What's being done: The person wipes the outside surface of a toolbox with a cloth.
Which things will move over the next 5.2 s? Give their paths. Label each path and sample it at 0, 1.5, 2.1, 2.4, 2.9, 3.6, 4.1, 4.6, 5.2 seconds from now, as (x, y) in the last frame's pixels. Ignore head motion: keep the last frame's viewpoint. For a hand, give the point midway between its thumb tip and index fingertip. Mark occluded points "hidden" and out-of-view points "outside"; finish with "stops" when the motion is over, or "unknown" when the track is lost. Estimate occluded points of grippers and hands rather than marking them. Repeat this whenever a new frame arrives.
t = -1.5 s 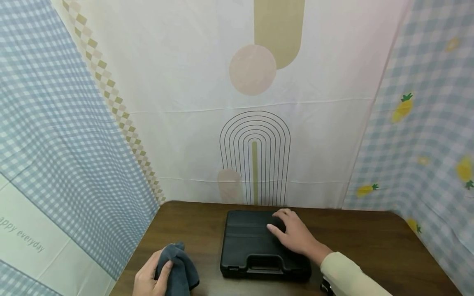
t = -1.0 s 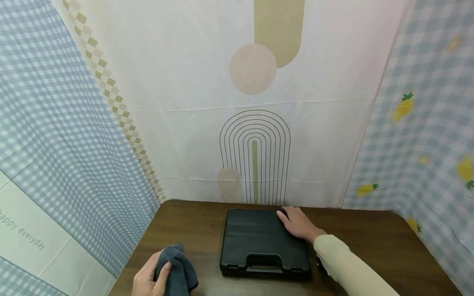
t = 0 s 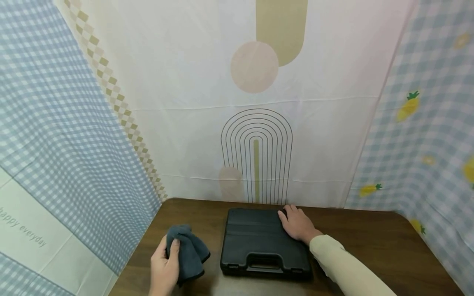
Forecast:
dark blue-gray cloth: (186, 253) (236, 228) (239, 216) (239, 214) (240, 215) (258, 217) (258, 217) (255, 218) (237, 217)
left hand: (181, 232) (240, 214) (247, 203) (249, 202) (251, 202) (274, 206) (274, 206) (271, 207) (247, 206)

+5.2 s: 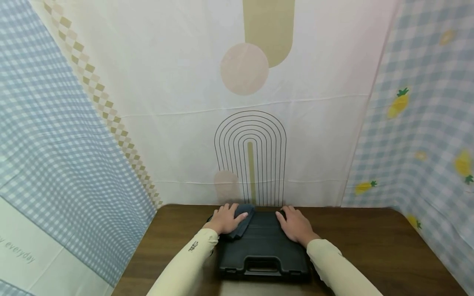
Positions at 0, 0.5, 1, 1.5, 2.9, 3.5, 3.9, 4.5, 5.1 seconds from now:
dark blue-gray cloth: (234, 220) (230, 221) (230, 223) (226, 234) (220, 264) (221, 261) (228, 258) (242, 258) (253, 258)
left hand: (244, 208) (236, 209) (233, 209) (229, 219) (231, 250) (240, 256) (250, 259) (266, 261) (279, 260)

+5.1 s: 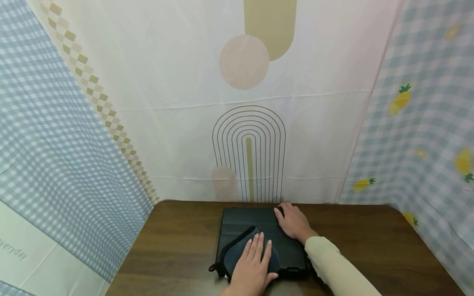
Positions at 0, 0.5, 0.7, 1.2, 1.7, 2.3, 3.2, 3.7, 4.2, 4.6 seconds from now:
dark blue-gray cloth: (251, 255) (252, 254) (251, 254) (241, 255) (228, 256) (229, 249) (233, 222) (235, 218) stops
left hand: (277, 257) (279, 257) (278, 257) (265, 254) (250, 252) (251, 243) (248, 210) (248, 204) (249, 204) (255, 205)

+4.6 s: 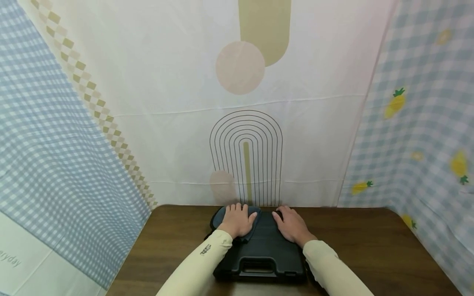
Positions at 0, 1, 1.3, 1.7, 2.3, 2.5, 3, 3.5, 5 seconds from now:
dark blue-gray cloth: (236, 222) (246, 224) (246, 236) (240, 257) (238, 261) (235, 261) (220, 262) (215, 266) (225, 223)
left hand: (253, 209) (265, 219) (266, 233) (265, 260) (261, 269) (258, 268) (239, 262) (228, 257) (228, 208)

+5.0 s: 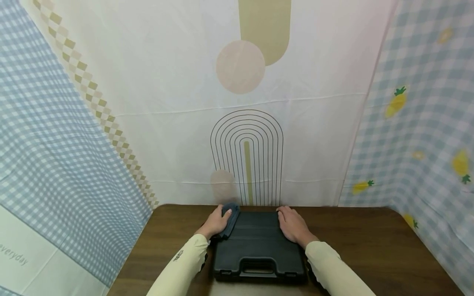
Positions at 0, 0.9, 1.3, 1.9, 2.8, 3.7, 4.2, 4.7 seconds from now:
dark blue-gray cloth: (226, 222) (244, 219) (248, 220) (249, 226) (238, 267) (216, 264) (208, 265) (182, 253)
left hand: (229, 207) (262, 210) (265, 210) (267, 223) (261, 275) (229, 270) (215, 260) (178, 237)

